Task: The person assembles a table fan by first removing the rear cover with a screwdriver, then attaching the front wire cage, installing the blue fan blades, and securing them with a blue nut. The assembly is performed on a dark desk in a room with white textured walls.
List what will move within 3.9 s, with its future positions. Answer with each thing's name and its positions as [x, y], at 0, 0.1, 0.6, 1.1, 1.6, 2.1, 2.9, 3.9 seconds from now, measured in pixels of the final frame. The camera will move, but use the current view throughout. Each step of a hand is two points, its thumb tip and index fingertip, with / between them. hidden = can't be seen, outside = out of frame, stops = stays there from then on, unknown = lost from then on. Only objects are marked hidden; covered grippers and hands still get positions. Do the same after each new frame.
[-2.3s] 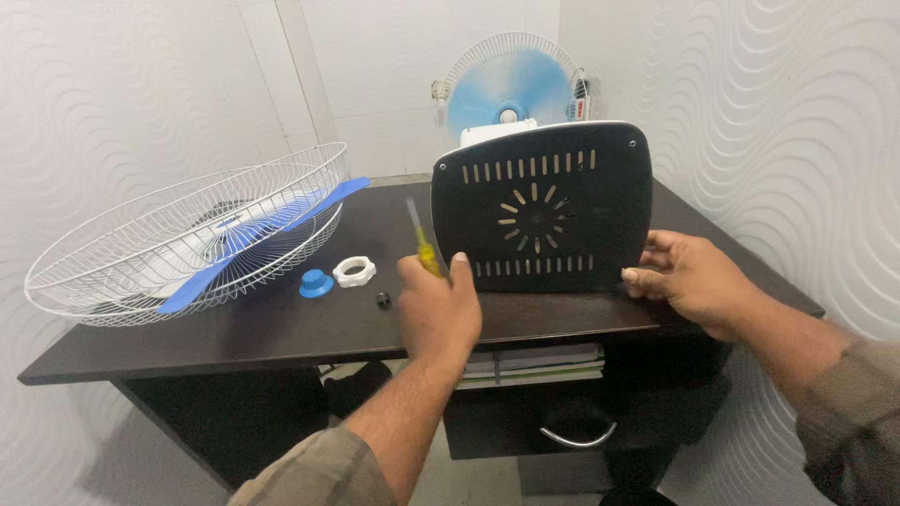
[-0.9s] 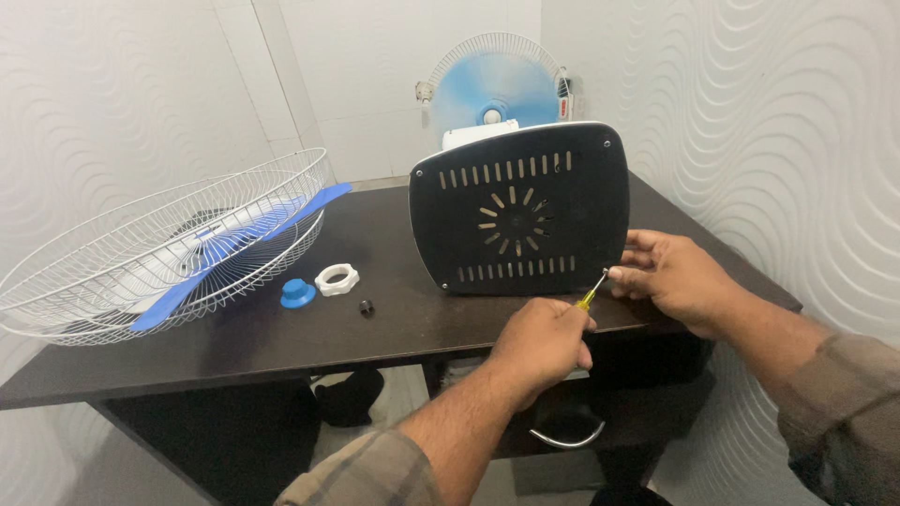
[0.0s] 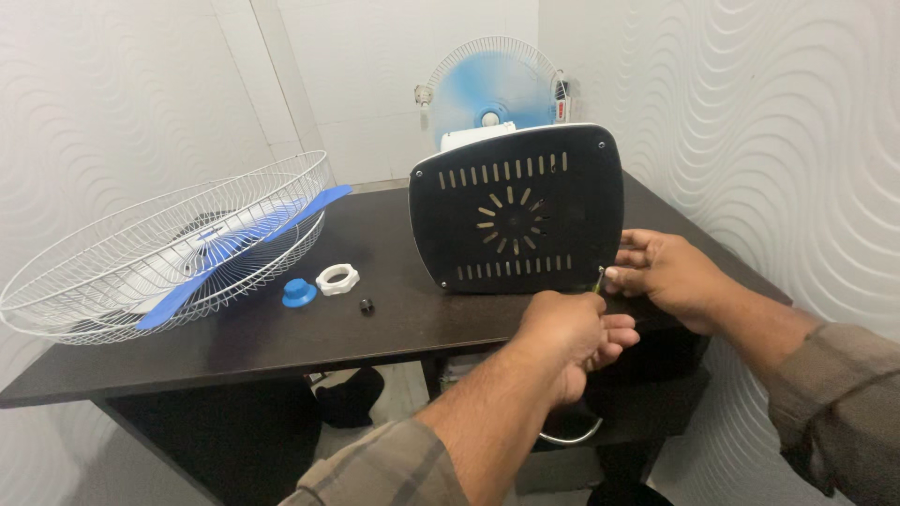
yellow-handled screwdriver: [593, 292] [594, 291] [596, 293] [580, 305] [596, 284] [602, 306] [606, 288] [597, 287]
left hand: [597, 307]/[610, 311] [599, 302]/[607, 304] [587, 298]/[602, 310] [595, 289]/[598, 302] [599, 298]/[603, 308] [588, 282]/[611, 303] [623, 307]/[611, 315] [603, 289]/[591, 299]
right hand: [609, 275]/[597, 247] [610, 273]/[600, 245] [607, 270]/[596, 241] [609, 273]/[596, 247] [601, 259]/[603, 286] [599, 268]/[596, 283] [593, 267]/[597, 281] [621, 273]/[611, 288]

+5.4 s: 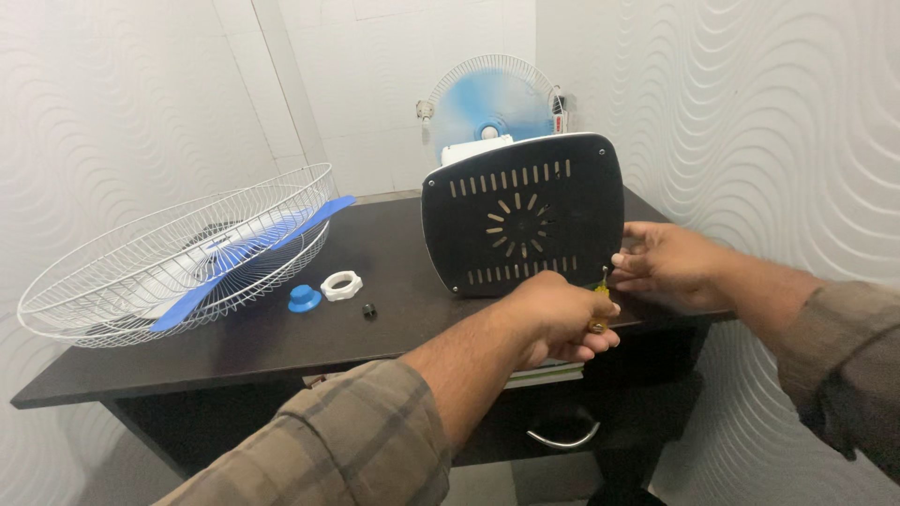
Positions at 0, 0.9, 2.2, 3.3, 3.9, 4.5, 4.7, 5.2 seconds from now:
left hand: [609, 306]/[609, 321] [583, 310]/[578, 284] [595, 310]/[587, 313] [598, 299]/[580, 314] [598, 308]/[584, 293] [590, 314]/[573, 297] [587, 299]/[590, 322] [584, 329]/[574, 330]

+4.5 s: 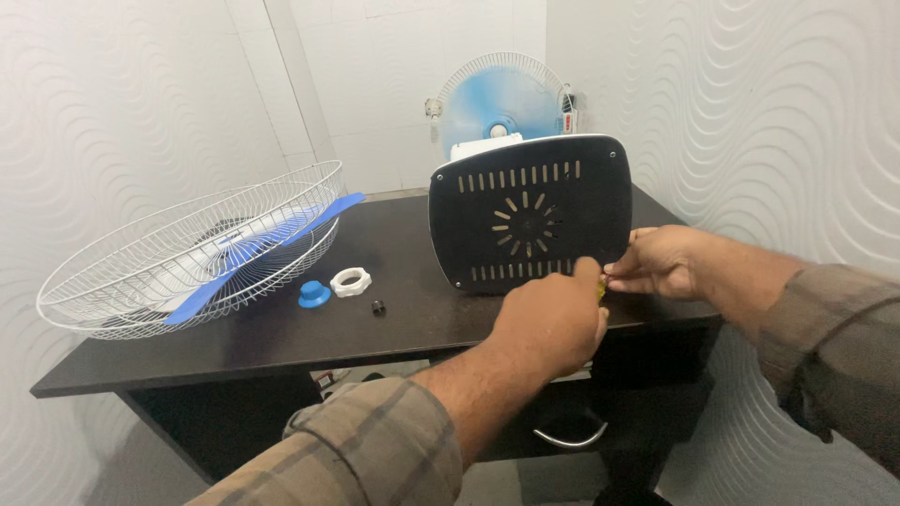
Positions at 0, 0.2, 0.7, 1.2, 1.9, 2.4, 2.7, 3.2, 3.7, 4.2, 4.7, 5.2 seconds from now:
yellow-handled screwdriver: [600, 288] [593, 292] [594, 294] hidden hidden hidden hidden [579, 286] [590, 280] [587, 291] [584, 301] [608, 307]
left hand: [597, 315]/[580, 299] [594, 301]/[596, 324] [591, 330]/[580, 331] [577, 321]/[568, 326] [594, 288]/[605, 311] [593, 323]/[589, 324] [598, 317]/[590, 322] [566, 273]/[583, 293] [595, 270]/[596, 298] [590, 305]/[582, 288] [583, 293]/[586, 311] [608, 311]/[614, 322]

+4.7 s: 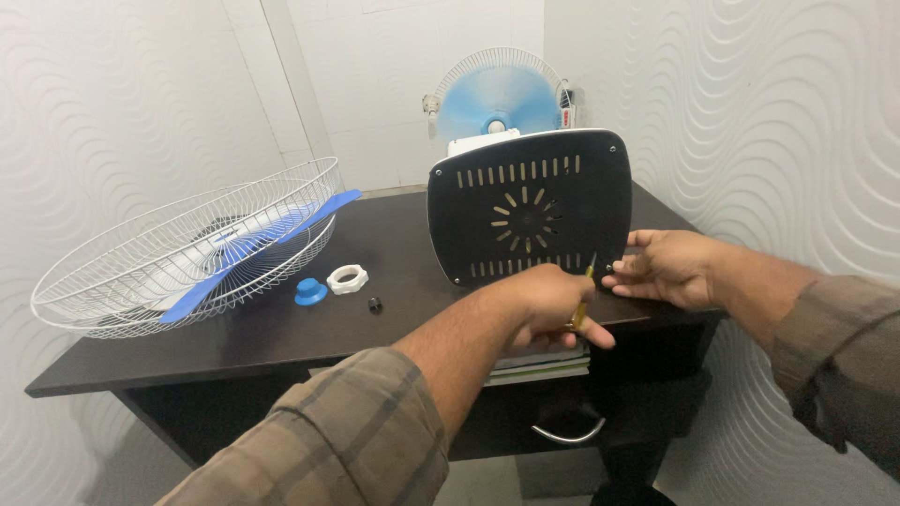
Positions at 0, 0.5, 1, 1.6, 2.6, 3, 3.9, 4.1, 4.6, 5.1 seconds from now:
yellow-handled screwdriver: [584, 298] [608, 303] [617, 308] hidden [429, 184] [530, 200] [637, 240] [542, 224] [374, 212] [377, 222]
white table fan body with black base plate: [529, 209] [526, 210] [525, 210] [528, 213] [535, 210] [606, 200] [580, 200] [581, 205] [580, 215] [579, 219]
left hand: [583, 289]/[586, 308] [608, 307]/[614, 318] [616, 287]/[634, 313] [607, 320]/[590, 303] [446, 185]/[445, 189] [547, 206]/[537, 204] [649, 266]/[631, 287] [564, 229]/[550, 256] [422, 208]/[386, 234] [443, 221]/[427, 245]
right hand: [621, 263]/[610, 248] [616, 263]/[603, 255] [615, 264]/[602, 256] [616, 266]/[605, 260] [609, 248]/[608, 248] [668, 193]/[674, 218] [645, 192]/[668, 140] [667, 207]/[672, 151] [668, 196]/[683, 164] [673, 159]/[725, 147]

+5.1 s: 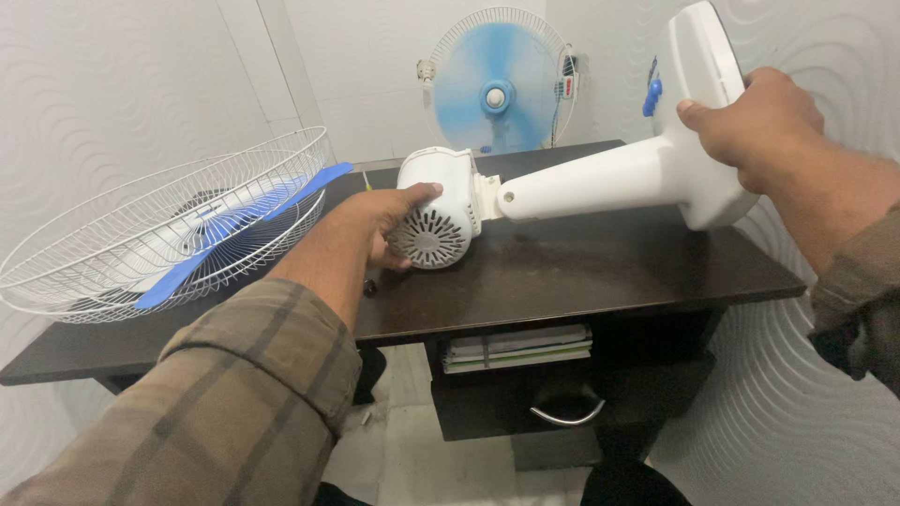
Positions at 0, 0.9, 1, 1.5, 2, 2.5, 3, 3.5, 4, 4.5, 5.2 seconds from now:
yellow-handled screwdriver: [370, 190] [382, 214] [373, 204] [356, 165] [374, 136] [366, 161] [302, 237] [305, 291] [281, 304] stops
white table fan body with black base plate: [584, 183] [583, 172] [595, 172] [602, 167] [599, 170] stops
small black cap: [370, 287] [370, 287] [370, 287] [370, 287] [370, 287] [370, 287] [370, 287] [370, 287] [371, 284] [412, 244] [371, 240]
left hand: [439, 188]/[424, 215] [454, 241]/[393, 232] [443, 207]/[391, 226] [449, 163]/[382, 187] [464, 188]/[381, 158] [459, 199]/[376, 174] [309, 240]/[301, 263] [331, 287]/[311, 285] [388, 292]/[379, 264] [412, 241]/[424, 239] [368, 233]/[376, 237]
right hand: [687, 114]/[745, 100] [716, 133]/[750, 113] [726, 135]/[757, 119] [723, 151]/[768, 131] [720, 165]/[777, 159] [683, 168]/[783, 90] [547, 207]/[564, 132] [525, 240]/[532, 169] [524, 243]/[528, 178] [518, 238]/[527, 189] [503, 265]/[517, 259]

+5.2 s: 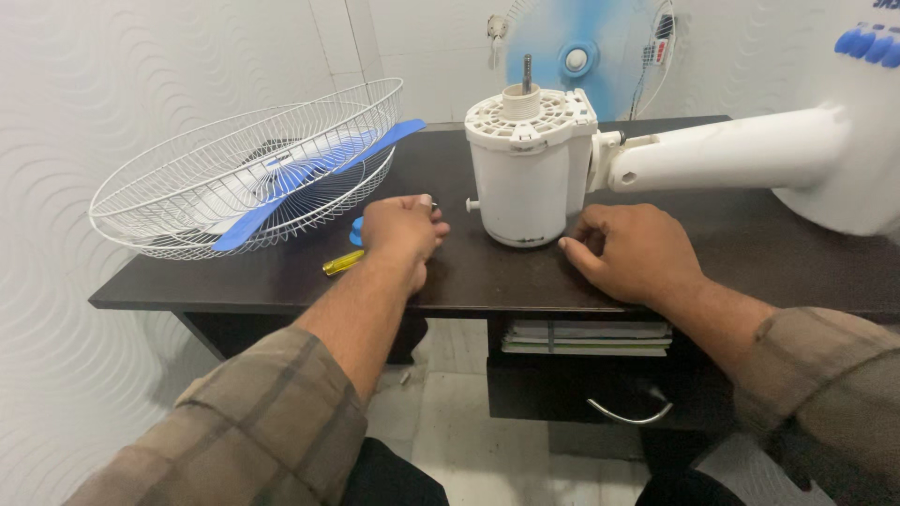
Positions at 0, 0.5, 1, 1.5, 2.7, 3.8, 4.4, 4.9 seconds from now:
white wire fan cage: [253, 164] [253, 164] [253, 164] [251, 163] outside [536, 98] [534, 111] [535, 110]
left hand: [429, 200]/[435, 205] [420, 189]/[409, 183] [430, 205]/[418, 193] [265, 140]/[334, 181] [226, 1]/[325, 74] [300, 111]/[360, 181] [271, 106]/[300, 140] [303, 115]/[318, 122]
right hand: [568, 249]/[584, 245] [568, 247]/[586, 246] [566, 250]/[581, 249] [572, 242]/[589, 240] outside/[743, 15] [807, 6]/[751, 22] [803, 3]/[749, 11] outside/[744, 8]

